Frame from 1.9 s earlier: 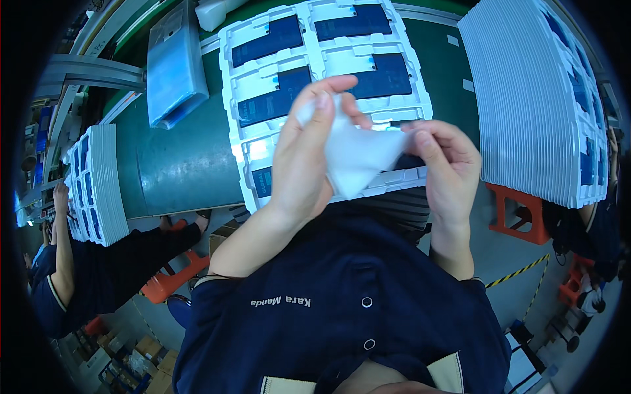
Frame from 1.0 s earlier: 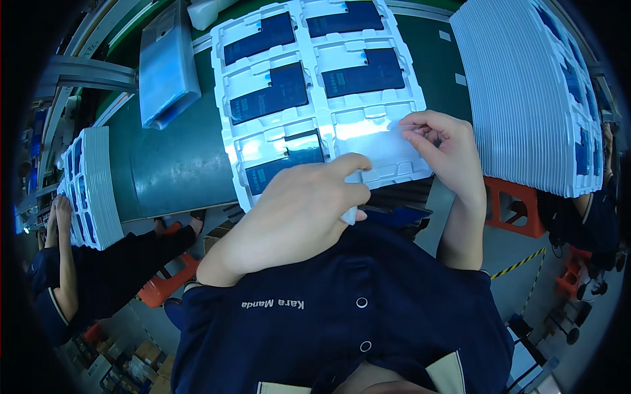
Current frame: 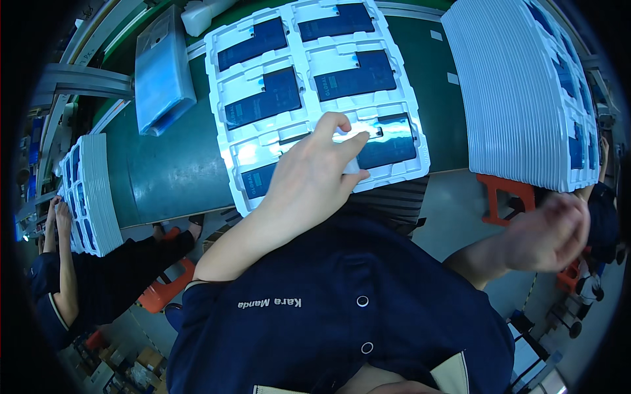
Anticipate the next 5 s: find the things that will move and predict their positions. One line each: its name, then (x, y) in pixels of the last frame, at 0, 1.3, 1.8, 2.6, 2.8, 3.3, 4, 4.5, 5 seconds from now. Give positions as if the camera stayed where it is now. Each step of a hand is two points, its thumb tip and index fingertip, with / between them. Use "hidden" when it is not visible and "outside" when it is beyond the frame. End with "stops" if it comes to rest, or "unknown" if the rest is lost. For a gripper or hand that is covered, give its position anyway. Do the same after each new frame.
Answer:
bunch of white foam sheets: (351, 163) (220, 143) (212, 148) (218, 150) (199, 160) (205, 162) (206, 161) (207, 159) (226, 191)
white six-slot battery tray: (569, 80) (583, 106) (574, 85) (558, 65) (537, 64) (323, 75) (320, 78) (294, 89) (294, 89)
black L-shaped battery: hidden hidden hidden hidden (541, 152) (303, 171) (296, 166) (271, 175) (271, 175)
black L-shaped battery: hidden hidden hidden hidden (509, 26) (255, 90) (262, 98) stops
black L-shaped battery: hidden hidden hidden hidden outside (256, 28) (266, 38) (250, 45) (250, 45)
black L-shaped battery: hidden hidden hidden hidden (544, 24) (334, 8) (341, 17) (325, 23) (325, 23)
black L-shaped battery: hidden hidden hidden hidden (569, 87) (357, 55) (355, 71) (321, 80) (321, 80)
black L-shaped battery: hidden hidden hidden hidden (581, 170) (383, 135) (369, 144) (321, 157) (321, 157)
left hand: (359, 171)/(359, 148) (244, 133)/(244, 119) (236, 138)/(235, 124) (241, 141)/(241, 127) (224, 146)/(222, 133) (221, 151)/(212, 125) (244, 141)/(222, 118) (223, 151)/(200, 120) (195, 166)/(204, 133)
right hand: (572, 215)/(579, 196) (610, 230)/(608, 210) (600, 209)/(598, 202) (602, 193)/(595, 164) (563, 207)/(553, 157) (356, 198)/(333, 164) (353, 178)/(332, 225) (362, 229)/(338, 205) (262, 176)/(263, 150)

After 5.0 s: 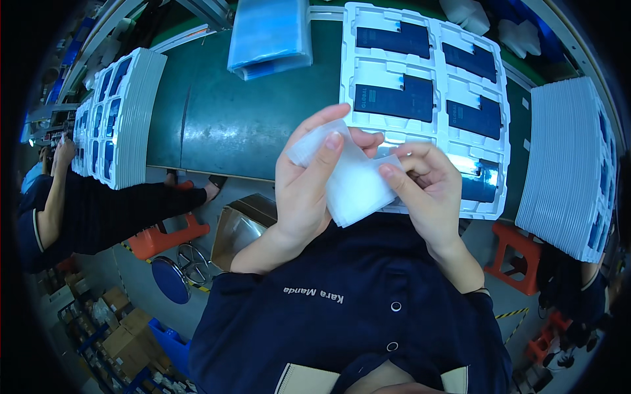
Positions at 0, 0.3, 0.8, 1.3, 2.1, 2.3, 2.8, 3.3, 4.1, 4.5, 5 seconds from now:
bunch of white foam sheets: (345, 174) (321, 158) (354, 183) (341, 215) (347, 180) (344, 166) (329, 150) (337, 109) (348, 115) (346, 139) (358, 94)
black L-shaped battery: (391, 175) (391, 175) (401, 180) (393, 226) (399, 186) (393, 183) (393, 175) stops
black L-shaped battery: (394, 100) (394, 100) (394, 100) (394, 100) (394, 100) (394, 100) (394, 100) (394, 100) (402, 119) (395, 164) (401, 103)
white foam sheet: hidden (407, 132) (431, 128) (384, 167) (383, 161) hidden hidden hidden hidden hidden hidden
white foam sheet: hidden hidden hidden hidden hidden hidden hidden (370, 114) (407, 84) (392, 94) (391, 82)
left hand: (336, 135)/(341, 104) (354, 159)/(354, 134) (362, 194)/(359, 177) (356, 223)/(348, 213) (367, 191)/(372, 168) (363, 179)/(371, 152) (316, 119)/(311, 61) (318, 58)/(331, 43) (357, 128)/(357, 111) (355, 156)/(352, 141) (373, 105)/(369, 92)
right hand: (386, 173)/(392, 148) (438, 155)/(443, 141) (458, 143)/(459, 131) (420, 169)/(417, 158) (429, 184)/(422, 158) (427, 178)/(420, 152) (431, 154)/(430, 132) (398, 100)/(394, 97) (439, 82)/(437, 70) (427, 99)/(423, 81) (430, 91)/(424, 73)

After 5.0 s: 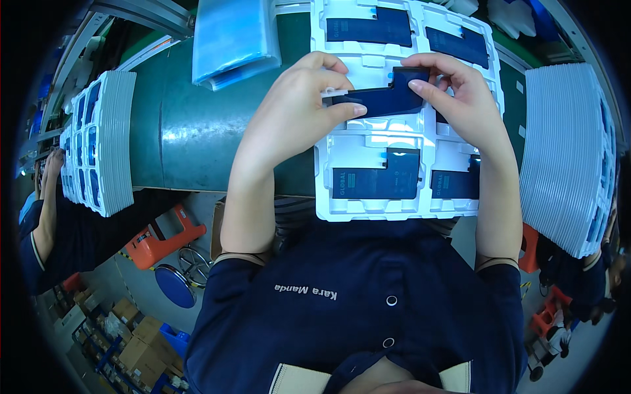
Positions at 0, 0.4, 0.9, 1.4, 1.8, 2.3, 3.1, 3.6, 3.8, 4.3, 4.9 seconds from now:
bunch of white foam sheets: (333, 94) (296, 82) (320, 58) (333, 33) (310, 17) (316, 56) (320, 26) (364, 15) (390, 10) (425, 20) (418, 52)
black L-shaped battery: (370, 30) (370, 30) (370, 30) (374, 30) (367, 24) (374, 95) (371, 30) (380, 31) (384, 31) (397, 32) (397, 32)
black L-shaped battery: (457, 44) (457, 44) (457, 44) (457, 44) (457, 44) (457, 44) (457, 44) (457, 44) (457, 44) (457, 44) (473, 85)
white foam sheet: hidden hidden (355, 60) outside outside (363, 25) hidden hidden hidden hidden hidden
white foam sheet: hidden hidden hidden hidden hidden hidden hidden hidden (419, 20) (461, 19) (455, 34)
left hand: (351, 105)/(346, 90) (297, 30)/(305, 6) (300, 5)/outside (345, 35)/(329, 17) (335, 30)/(325, 23) (342, 75)/(338, 72) (339, 29)/(332, 19) outside outside (435, 32)/(422, 17) (432, 73)/(426, 60)
right hand: (415, 85)/(406, 64) (409, 77)/(407, 52) (375, 48)/(375, 47) outside outside (397, 25)/(389, 12) (396, 28)/(389, 3) (406, 20)/(398, 10) (435, 11)/(427, 7) (478, 24)/(474, 13) (480, 33)/(476, 25)

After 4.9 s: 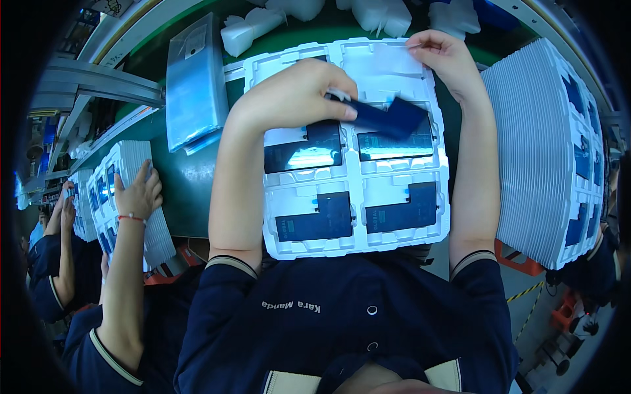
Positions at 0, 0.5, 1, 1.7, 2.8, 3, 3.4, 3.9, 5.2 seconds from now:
bunch of white foam sheets: (338, 96) (343, 102) (342, 66) (328, 76) (363, 185) (368, 196) (358, 162) (364, 140) hidden
black L-shaped battery: (384, 118) (387, 130) (386, 71) (385, 77) stops
black L-shaped battery: (396, 144) (396, 144) (396, 144) (396, 144) (411, 186) (409, 203) (406, 169) (398, 132) (397, 141)
white foam sheet: hidden hidden hidden hidden (402, 121) (389, 130) (391, 133) hidden hidden
left hand: (353, 114)/(350, 100) (353, 121)/(352, 112) (366, 80)/(357, 70) (312, 31)/(330, 21) (372, 191)/(371, 176) (374, 206)/(372, 194) (379, 176)/(375, 166) (373, 149)/(371, 128) (379, 217)/(377, 180)
right hand: (413, 49)/(407, 42) (400, 63)/(396, 51) (411, 55)/(399, 36) (402, 64)/(397, 44) (427, 113)/(426, 102) (419, 126)/(418, 114) (438, 139)/(433, 104) (425, 124)/(422, 94) (454, 195)/(458, 189)

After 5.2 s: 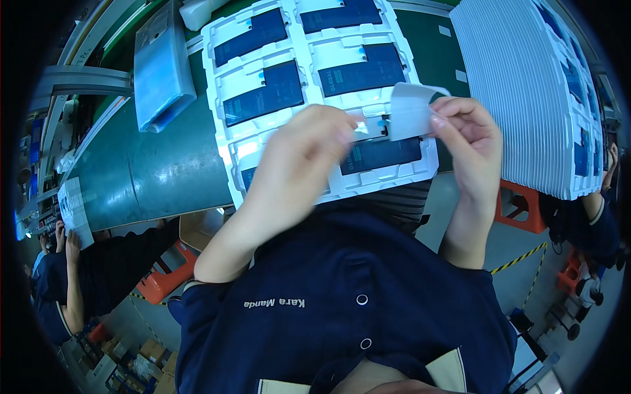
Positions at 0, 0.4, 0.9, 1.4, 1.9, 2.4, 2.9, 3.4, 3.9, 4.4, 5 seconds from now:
white six-slot battery tray: (576, 87) (576, 87) (576, 87) (576, 87) (576, 87) (587, 115) (582, 70) (556, 60) (316, 65) (313, 78) (310, 80)
black L-shaped battery: (381, 154) (393, 150) (389, 218) (391, 154) (388, 147) (382, 148) (382, 148) (382, 148) hidden hidden hidden
white foam sheet: (413, 109) (444, 83) (372, 148) (373, 133) hidden hidden hidden hidden hidden hidden hidden
white foam sheet: hidden hidden hidden hidden hidden hidden hidden (266, 158) (206, 154) (230, 163) (249, 185)
black L-shaped battery: hidden hidden hidden hidden hidden hidden hidden (567, 170) (288, 162) (286, 171) (252, 188)
left hand: (349, 147)/(344, 112) (366, 173)/(354, 157) (359, 219)/(348, 212) (370, 161)/(364, 152) (361, 167)/(364, 144) (339, 162)/(345, 127) (321, 163)/(321, 129) (272, 158)/(286, 124) (227, 142)/(218, 110) (238, 152)/(220, 128) (170, 178)/(152, 141)
right hand: (437, 121)/(440, 113) (460, 96)/(462, 79) (404, 130)/(397, 119) (444, 113)/(436, 101) (599, 246)/(599, 223) (616, 247)/(607, 210) unknown

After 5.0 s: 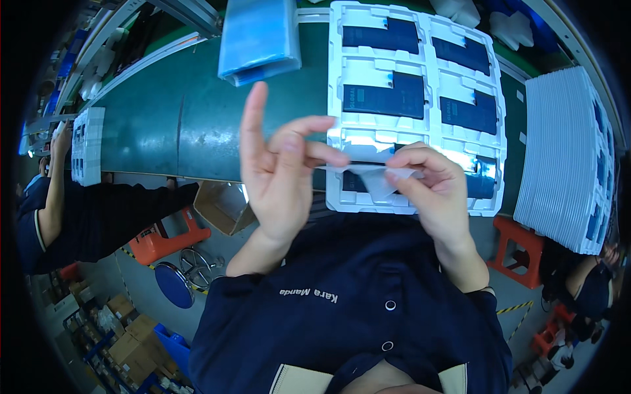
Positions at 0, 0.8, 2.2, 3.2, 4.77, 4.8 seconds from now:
white foam sheet: (373, 178) (378, 169) (377, 163) hidden hidden hidden
black L-shaped battery: (360, 181) (382, 252) (392, 190) (385, 175) hidden hidden
thick bunch of white foam sheets: hidden hidden hidden outside (415, 174) (416, 175)
left hand: (288, 140)/(264, 91) (340, 252)/(324, 238) (364, 211)/(355, 194) outside (397, 193)/(400, 130) (397, 192)/(398, 134)
right hand: (392, 177)/(389, 161) (407, 160)/(405, 145) (432, 145)/(427, 119) (413, 169)/(418, 147) (430, 205)/(447, 202) (429, 207)/(447, 205)

